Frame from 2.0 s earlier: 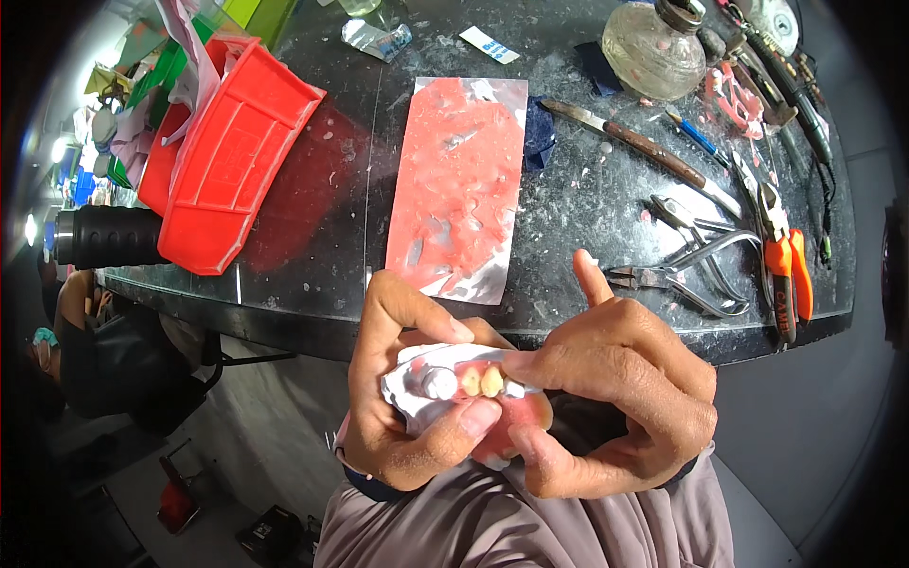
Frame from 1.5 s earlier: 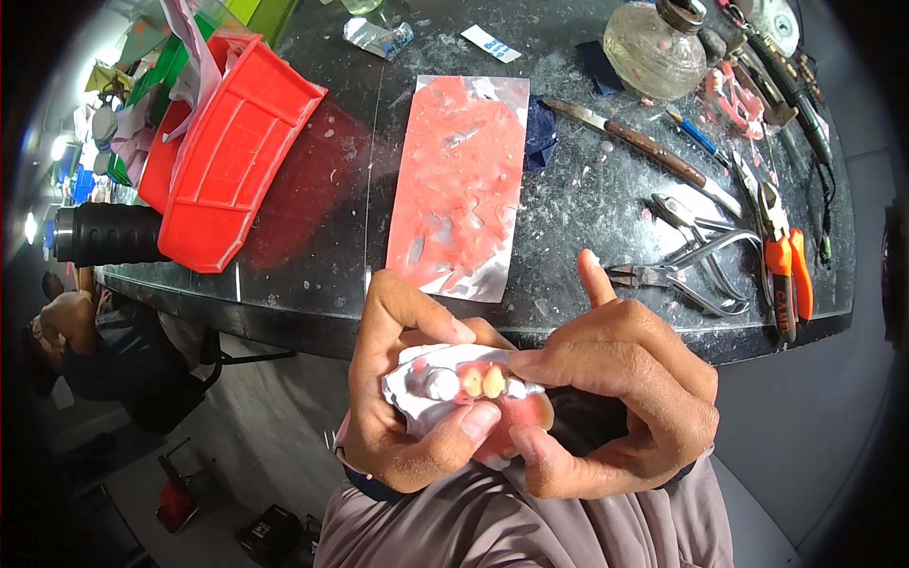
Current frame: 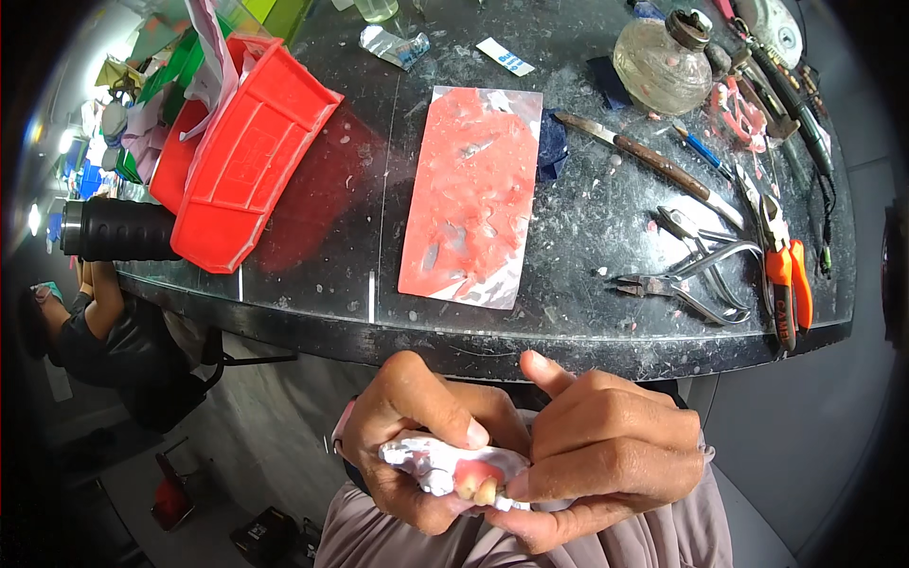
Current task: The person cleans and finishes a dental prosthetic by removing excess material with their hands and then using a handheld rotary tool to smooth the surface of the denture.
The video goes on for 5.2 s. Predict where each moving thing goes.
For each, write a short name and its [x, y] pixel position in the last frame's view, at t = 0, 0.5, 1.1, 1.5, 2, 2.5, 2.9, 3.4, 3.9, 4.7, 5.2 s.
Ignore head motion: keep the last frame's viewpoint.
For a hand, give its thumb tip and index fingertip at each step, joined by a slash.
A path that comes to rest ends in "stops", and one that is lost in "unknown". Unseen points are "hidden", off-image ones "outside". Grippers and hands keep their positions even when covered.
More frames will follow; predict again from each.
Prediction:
white dental cast with pink wax denture: [457, 470] [457, 471] [466, 462] [465, 462] [456, 463] [469, 416] [474, 408] [437, 445] [439, 450] [438, 451] [434, 442]
small ivory artificial tooth: [486, 491] [488, 491] [514, 471] [512, 476] [494, 476] [506, 401] [511, 399] [462, 476] [462, 482] [459, 481] [450, 464]
left hand: [483, 494]/[472, 420] [477, 492]/[476, 425] [506, 491]/[482, 416] [492, 489]/[482, 418] [481, 470]/[453, 405] [481, 420]/[455, 350] [490, 429]/[464, 340] [457, 494]/[458, 411] [456, 487]/[457, 420] [448, 491]/[456, 415] [403, 518]/[440, 391]
right hand: [486, 508]/[509, 481] [495, 530]/[523, 481] [494, 497]/[518, 454] [488, 496]/[514, 456] [480, 485]/[520, 456] [490, 433]/[537, 386] [493, 426]/[542, 382] [439, 497]/[489, 470] [437, 498]/[490, 476] [431, 495]/[493, 474] [430, 465]/[487, 414]

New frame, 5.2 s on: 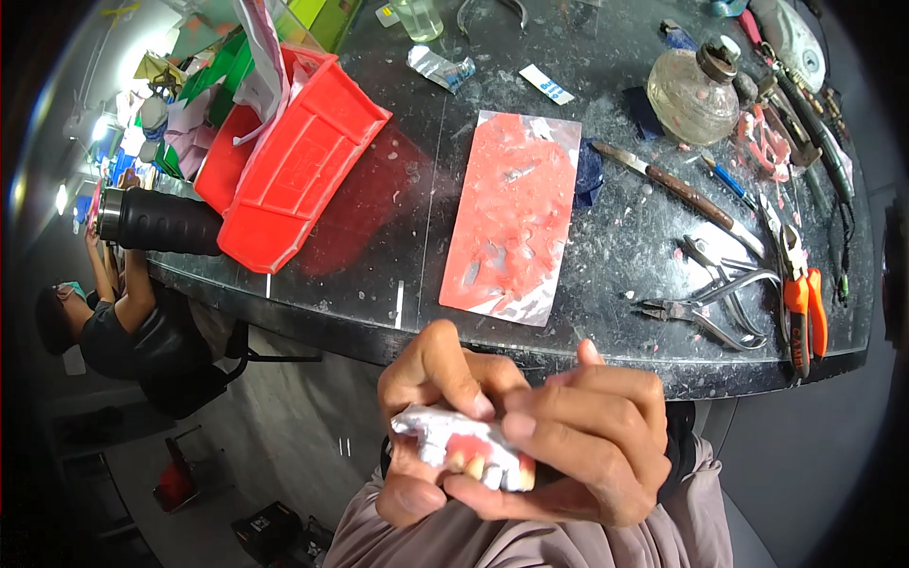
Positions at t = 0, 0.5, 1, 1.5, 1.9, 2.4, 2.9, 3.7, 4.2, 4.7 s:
white dental cast with pink wax denture: [463, 446] [526, 412] [561, 387] [567, 366] [558, 351] [577, 317] [585, 311] stops
small ivory artificial tooth: [476, 467] [532, 440] hidden hidden hidden [478, 409] [518, 440] hidden hidden hidden
black corded rotary handpiece: [808, 124] [808, 124] [808, 124] [808, 124] [808, 124] [808, 124] [830, 131] [828, 324] [816, 325] [816, 331]
left hand: [429, 514]/[472, 400] [502, 475]/[456, 326] [545, 401]/[555, 385] [558, 383]/[554, 368] [538, 394]/[525, 376] [492, 422]/[469, 389] [541, 441]/[505, 421] [781, 407]/[790, 394] [788, 400]/[786, 404] [782, 400]/[784, 408]
right hand: [454, 468]/[514, 423] [541, 416]/[559, 371] [549, 402]/[580, 339] [555, 393]/[586, 322] [562, 383]/[594, 309] [576, 329]/[614, 257] [849, 196]/[861, 166] [791, 384]/[827, 325] [773, 390]/[821, 326] [770, 396]/[820, 331]

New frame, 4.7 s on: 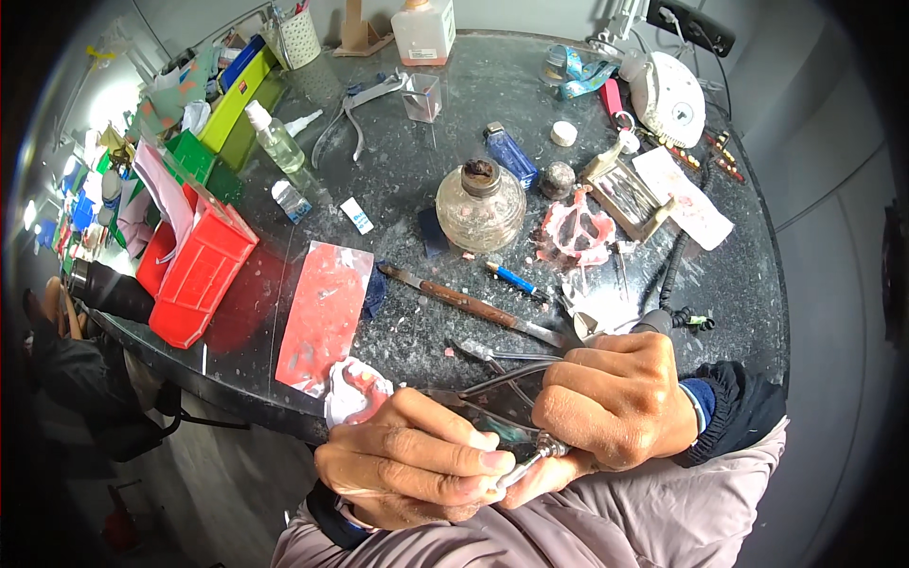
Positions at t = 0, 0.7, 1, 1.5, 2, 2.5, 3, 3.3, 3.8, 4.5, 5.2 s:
small ivory artificial tooth: hidden hidden hidden [494, 494] [492, 496] [491, 498] [491, 493] hidden hidden hidden [386, 366]
black corded rotary handpiece: [582, 419] [581, 422] [585, 418] [583, 423] [585, 427] [583, 427] [591, 428] [609, 431] [696, 200] [641, 178] [650, 196]
left hand: [507, 482]/[483, 488] [504, 477]/[482, 489] [507, 475]/[483, 487] [509, 483]/[485, 492] [501, 492]/[479, 494] [505, 495]/[480, 500] [503, 487]/[478, 491] [491, 453]/[476, 446] [327, 383]/[305, 373] [374, 390]/[389, 346] [363, 399]/[370, 353]
right hand: [500, 476]/[581, 420] [500, 479]/[580, 424] [502, 476]/[582, 419] [502, 478]/[578, 423] [503, 482]/[575, 425] [502, 484]/[578, 428] [509, 489]/[578, 429] [524, 460]/[492, 419] [700, 150]/[685, 146] [640, 154]/[633, 118] [651, 183]/[646, 131]

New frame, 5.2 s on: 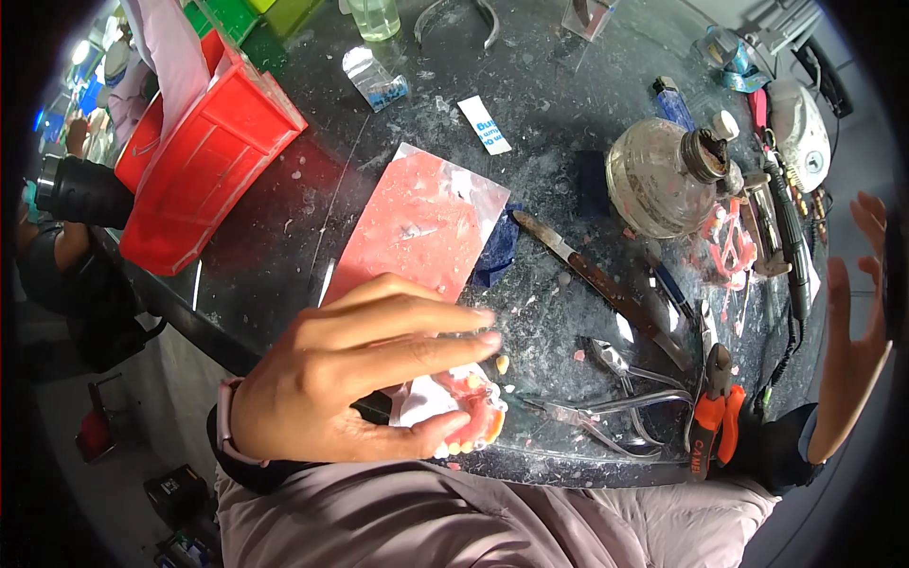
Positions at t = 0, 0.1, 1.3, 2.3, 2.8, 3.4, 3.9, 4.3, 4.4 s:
white dental cast with pink wax denture: [452, 409] [450, 405] [451, 448] [484, 456] [477, 461] [491, 467] [501, 465] [507, 473] [507, 475]
small ivory artificial tooth: [501, 365] [501, 365] hidden hidden hidden [530, 485] [524, 486] hidden hidden
left hand: [452, 403]/[484, 345] [432, 397]/[457, 343] [444, 442]/[440, 363] [514, 482]/[476, 403] [515, 490]/[471, 410] [545, 505]/[475, 415] [529, 496]/[487, 423] [512, 504]/[518, 488] [513, 504]/[515, 490]
right hand: [832, 254]/[855, 213] [832, 297]/[856, 254] [598, 411]/[577, 403] [541, 469]/[521, 452] [561, 475]/[530, 450] [546, 465]/[570, 458] [545, 474]/[559, 475] [539, 483]/[575, 468] [539, 485]/[573, 473]

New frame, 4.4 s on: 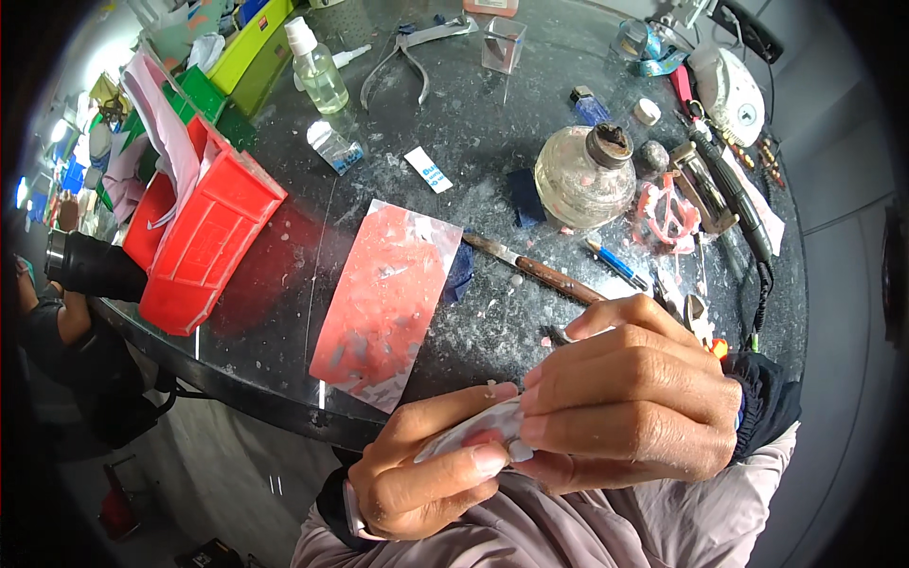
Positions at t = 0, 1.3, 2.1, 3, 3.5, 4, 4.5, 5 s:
white dental cast with pink wax denture: [483, 433] [508, 418] [516, 411] [500, 435] [501, 453] [518, 450] [520, 457] [512, 461]
small ivory artificial tooth: hidden [517, 410] hidden [492, 452] [498, 480] [502, 483] [506, 486] [509, 489]
left hand: [506, 473]/[494, 448] [507, 430]/[495, 387] [519, 432]/[503, 385] [497, 464]/[469, 427] [499, 476]/[465, 462] [503, 478]/[483, 459] [511, 479]/[469, 455] [509, 479]/[467, 472]
right hand: [521, 448]/[538, 422] [548, 416]/[554, 390] [536, 405]/[557, 375] [516, 456]/[545, 428] [519, 492]/[532, 465] [504, 478]/[526, 462] [494, 467]/[525, 471] [504, 475]/[537, 474]

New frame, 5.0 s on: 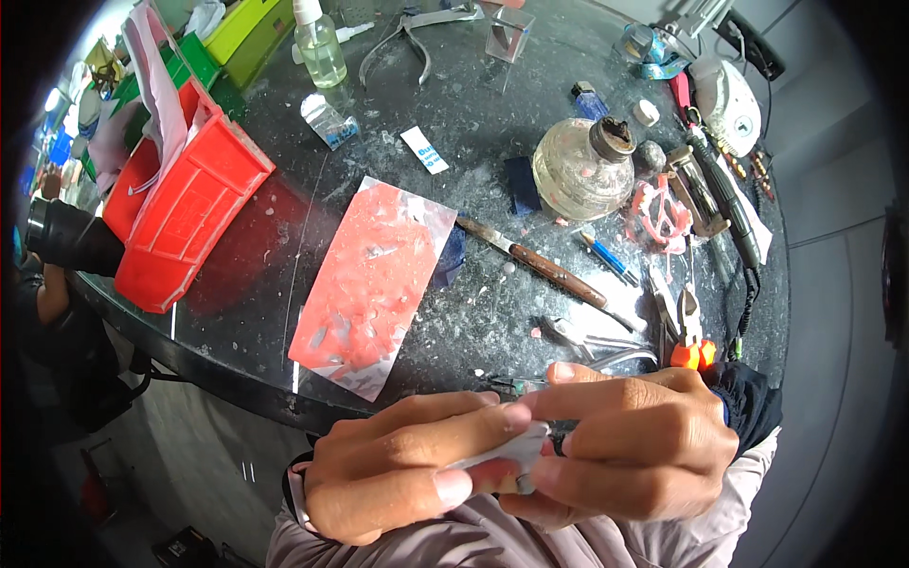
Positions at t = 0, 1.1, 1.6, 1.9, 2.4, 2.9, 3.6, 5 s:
white dental cast with pink wax denture: [508, 454] [469, 464] [477, 462] [480, 462] [484, 453] [491, 461] [500, 464] [498, 469]
small ivory artificial tooth: [506, 484] [489, 498] [502, 507] [506, 500] [540, 459] [563, 467] [572, 471] hidden
left hand: [501, 474]/[463, 466] [452, 467]/[493, 473] [491, 472]/[538, 476] [476, 461]/[536, 454] [521, 509]/[536, 373] [485, 457]/[533, 407] [501, 465]/[542, 406] [549, 531]/[496, 429]
right hand: [499, 469]/[539, 468] [542, 479]/[535, 512] [554, 486]/[541, 513] [544, 482]/[536, 505] [559, 465]/[560, 467] [578, 482]/[565, 475] [587, 477]/[569, 468] [586, 483]/[564, 470]

